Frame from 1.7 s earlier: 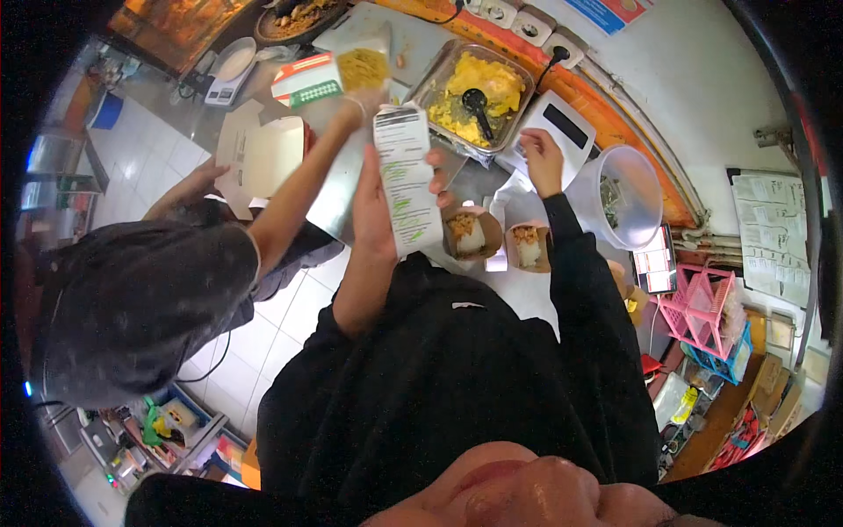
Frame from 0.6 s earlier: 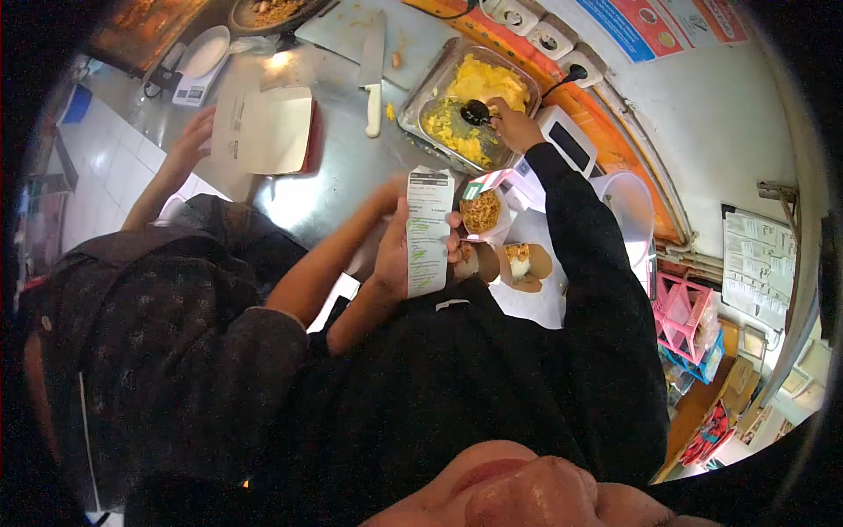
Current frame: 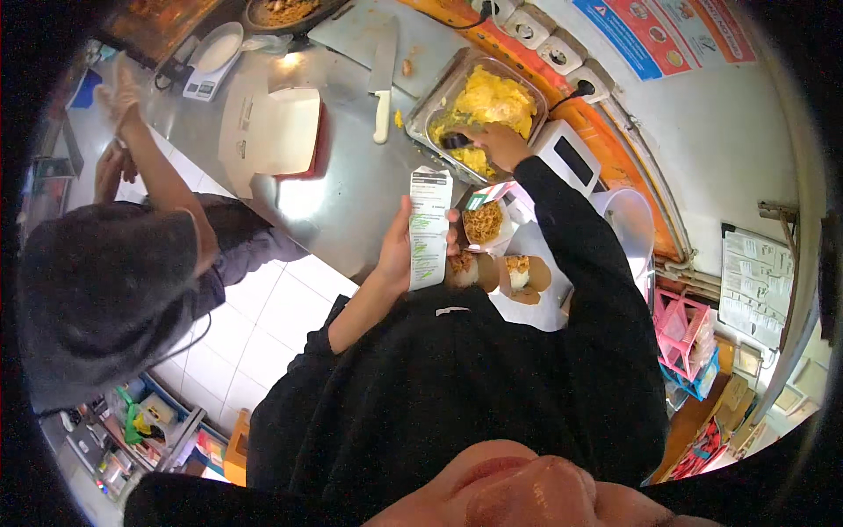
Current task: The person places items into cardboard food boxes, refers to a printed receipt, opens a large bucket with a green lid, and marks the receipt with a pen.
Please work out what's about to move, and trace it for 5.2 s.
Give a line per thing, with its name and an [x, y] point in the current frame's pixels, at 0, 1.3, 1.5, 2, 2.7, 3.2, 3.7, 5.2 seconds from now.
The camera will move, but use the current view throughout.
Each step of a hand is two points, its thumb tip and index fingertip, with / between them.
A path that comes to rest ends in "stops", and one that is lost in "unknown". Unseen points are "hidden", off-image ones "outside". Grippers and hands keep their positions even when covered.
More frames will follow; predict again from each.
printed paper receipt: [429, 228] [424, 196] [427, 196] [451, 243] [505, 297] [486, 282] [450, 268] [571, 345]
black serving spoon: [456, 140] [500, 145] [507, 155] [518, 183] [596, 300] [570, 307] [564, 299] hidden
left hand: [406, 191]/[446, 191] [402, 159]/[436, 156] [403, 154]/[446, 147] [411, 194]/[486, 184] [491, 243]/[559, 250] [470, 232]/[535, 234] [422, 224]/[489, 209] [591, 325]/[603, 316]
right hand: [481, 139]/[461, 126] [507, 152]/[508, 150] [515, 147]/[515, 156] [527, 152]/[522, 161] [596, 269]/[587, 269] [566, 285]/[560, 278] [556, 281]/[560, 267] [529, 344]/[524, 338]

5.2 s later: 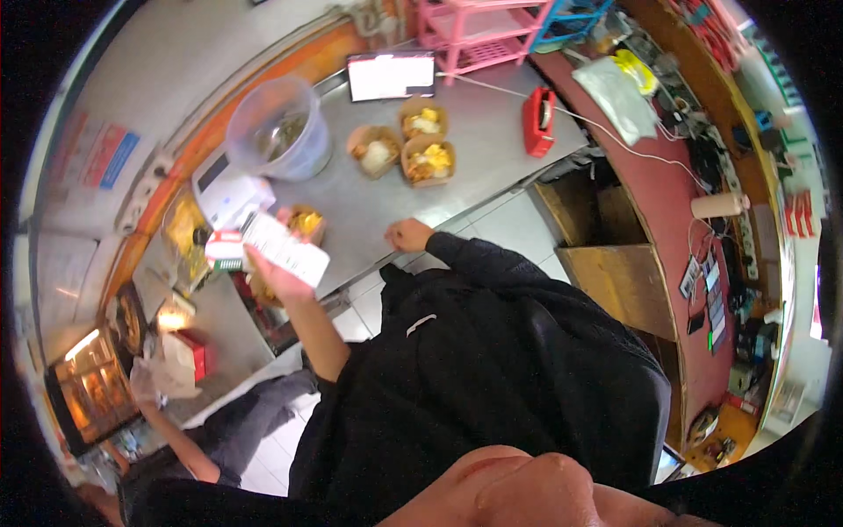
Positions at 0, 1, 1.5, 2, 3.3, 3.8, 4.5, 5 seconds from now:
printed paper receipt: [285, 250] [541, 98] [459, 134] [438, 148] [477, 110] [545, 76] [497, 87] [496, 94]
large plastic bucket of green sauce: hidden hidden hidden hidden [763, 68] [763, 68] [751, 73] [747, 74]
left hand: [245, 244]/[266, 209] [527, 86]/[556, 100] [449, 130]/[470, 129] [436, 145]/[456, 143] [462, 94]/[486, 93] [538, 53]/[545, 54] [486, 61]/[487, 59] [486, 72]/[487, 70]
right hand: [392, 233]/[389, 233] [524, 221]/[518, 219] [523, 237]/[524, 239] [502, 255]/[503, 255] [506, 223]/[497, 221] [760, 74]/[755, 70] [764, 77]/[770, 78] [773, 86]/[769, 88]

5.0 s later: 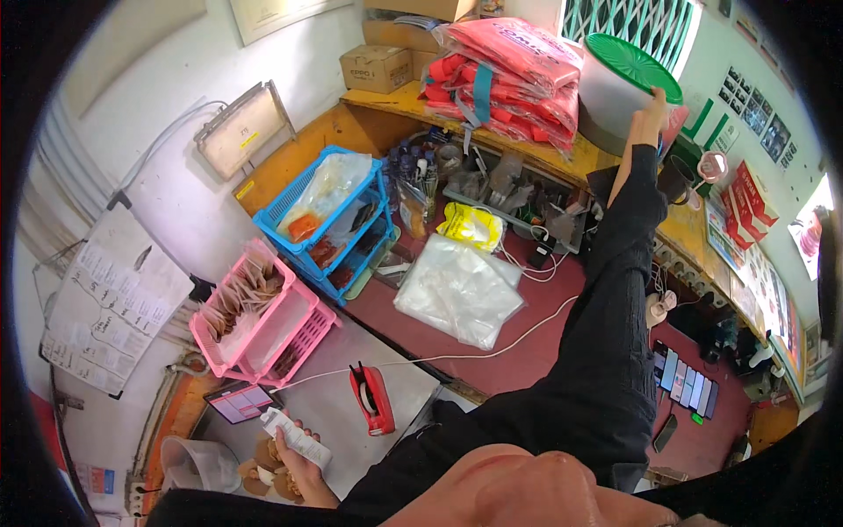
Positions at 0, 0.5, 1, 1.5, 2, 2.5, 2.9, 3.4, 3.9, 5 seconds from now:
printed paper receipt: [296, 437] [303, 430] [255, 466] [263, 434] [270, 428] [198, 518] outside stops
round green lid: [634, 67] [650, 105] [300, 459] [290, 429] [291, 429] [211, 427] outside stops
large plastic bucket of green sauce: [616, 105] [641, 148] [437, 362] [344, 423] [329, 415] [315, 405] stops
dark long-handled sauce spoon: hidden hidden hidden hidden hidden [301, 431] [331, 410] [325, 391] [324, 399] [322, 418]
left hand: [277, 425]/[285, 408] [284, 418]/[294, 401] [236, 456]/[238, 438] [264, 434]/[272, 427] [278, 423]/[279, 429] [194, 499]/[190, 508] outside stops
right hand: [657, 86]/[653, 95] [717, 139]/[712, 127] [563, 270]/[540, 259] [354, 360]/[351, 360] [322, 364]/[317, 349] [262, 373]/[264, 364] [326, 394]/[326, 388] [330, 393]/[335, 381] [332, 391]/[327, 382] [333, 398]/[332, 397]

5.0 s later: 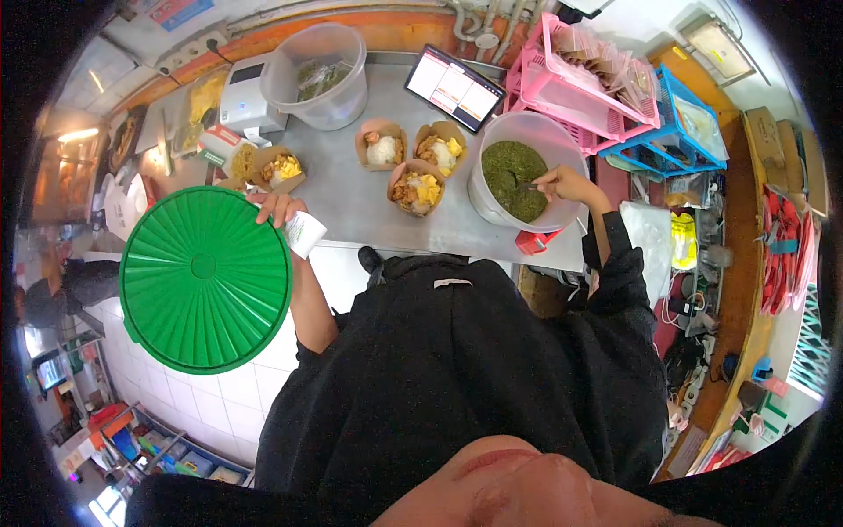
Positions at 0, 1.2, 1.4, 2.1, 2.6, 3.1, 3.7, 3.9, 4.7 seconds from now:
printed paper receipt: [303, 232] [317, 254] [327, 254] [301, 221] [276, 223] [256, 224] [273, 223] [286, 220] [298, 222]
round green lid: [205, 278] [221, 302] [229, 301] [201, 250] [186, 239] [175, 231] [186, 237] [200, 196] [239, 160]
dark long-handled sauce spoon: [523, 186] [525, 183] [538, 181] [536, 183] [447, 146] [446, 166] [525, 170] [519, 185] [531, 182]
left hand: [250, 202]/[251, 194] [261, 226]/[264, 217] [270, 227]/[274, 218] [252, 187]/[253, 177] unknown
right hand: [542, 187]/[536, 183] [533, 183]/[525, 182] [546, 180]/[539, 177] [546, 182]/[542, 176] [463, 158]/[456, 155] [457, 175]/[463, 163] [533, 167]/[539, 167] [519, 187]/[519, 184] [541, 183]/[535, 178]

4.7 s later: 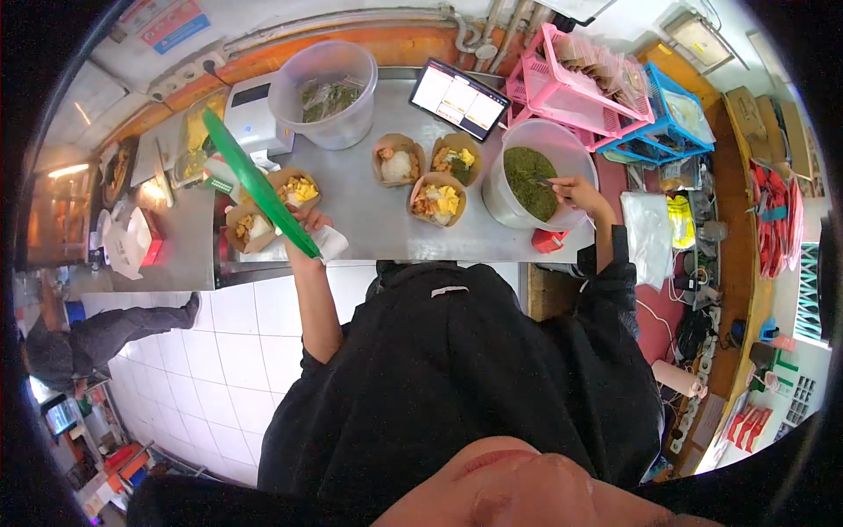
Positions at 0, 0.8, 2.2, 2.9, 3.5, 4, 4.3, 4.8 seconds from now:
printed paper receipt: [329, 242] [328, 251] [371, 182] [373, 185] [365, 179] [358, 175] [316, 182] [350, 181]
round green lid: [261, 183] [276, 167] [580, 157] [575, 153] stops
dark long-handled sauce spoon: [547, 184] [463, 208] [569, 208] [560, 203] [537, 214] [529, 213] [526, 212] [522, 210]
left hand: [281, 207]/[289, 206] [271, 210]/[292, 196] [317, 154]/[397, 110] [323, 155]/[399, 114] unknown
right hand: [554, 184]/[546, 180] [481, 215]/[472, 205] [597, 180]/[591, 178] [578, 175]/[575, 180] [556, 187]/[552, 195] [540, 183]/[535, 187] [534, 183]/[530, 188] [530, 182]/[526, 187]

